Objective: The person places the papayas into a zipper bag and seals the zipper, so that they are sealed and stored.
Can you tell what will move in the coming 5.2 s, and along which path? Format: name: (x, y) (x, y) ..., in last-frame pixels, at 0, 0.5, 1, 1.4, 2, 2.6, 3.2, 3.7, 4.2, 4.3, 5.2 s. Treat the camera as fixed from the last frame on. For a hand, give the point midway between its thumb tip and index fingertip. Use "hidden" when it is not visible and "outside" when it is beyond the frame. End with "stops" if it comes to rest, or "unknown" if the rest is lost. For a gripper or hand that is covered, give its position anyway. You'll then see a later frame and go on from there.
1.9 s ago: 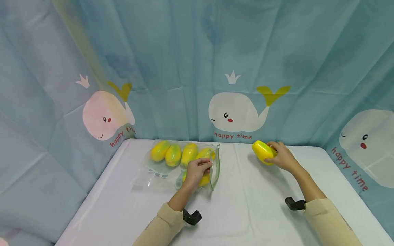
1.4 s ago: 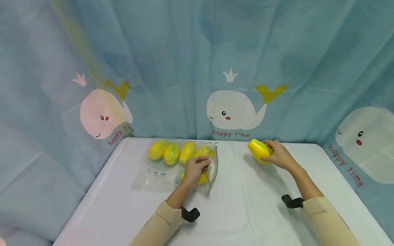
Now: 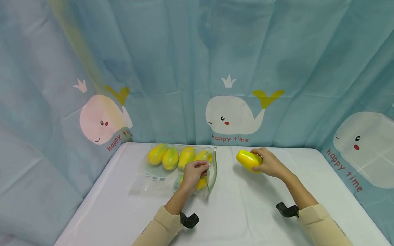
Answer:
yellow papaya: (249, 161) (240, 166) (233, 169) (228, 172) (220, 178) (210, 180) (208, 179) (205, 179) (198, 182) stops
yellow papaya: (193, 182) (193, 182) (193, 182) (193, 182) (189, 180) (181, 179) (179, 178) (176, 178) (169, 177) stops
right hand: (248, 162) (239, 168) (232, 172) (226, 174) (216, 180) (208, 181) (213, 179) (211, 180) (208, 179) (209, 178) (219, 159)

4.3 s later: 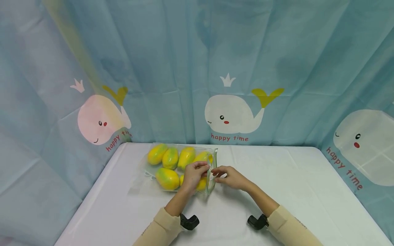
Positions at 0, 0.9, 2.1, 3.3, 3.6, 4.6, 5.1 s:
clear zipper bag with green seal: (174, 172) (175, 171) (177, 171) (181, 173) stops
left hand: (205, 165) (206, 168) (210, 172) (222, 182) (215, 157) (210, 137) (211, 140)
right hand: (209, 178) (219, 159) (212, 155) (213, 148) (213, 147) (214, 144) (213, 143)

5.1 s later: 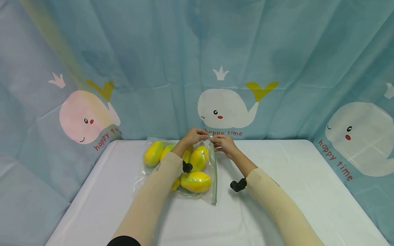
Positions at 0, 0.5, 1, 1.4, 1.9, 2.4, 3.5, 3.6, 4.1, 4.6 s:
clear zipper bag with green seal: (177, 169) (178, 169) (178, 169) (179, 168) (179, 168) (179, 167) (185, 169) stops
left hand: (204, 136) (205, 135) (204, 135) (202, 133) (199, 132) (197, 130) (207, 133) (207, 134) (204, 135) (202, 135)
right hand: (207, 139) (206, 138) (206, 141) (208, 155) (212, 174) (216, 190) (227, 201) (227, 201) (226, 199) (225, 191)

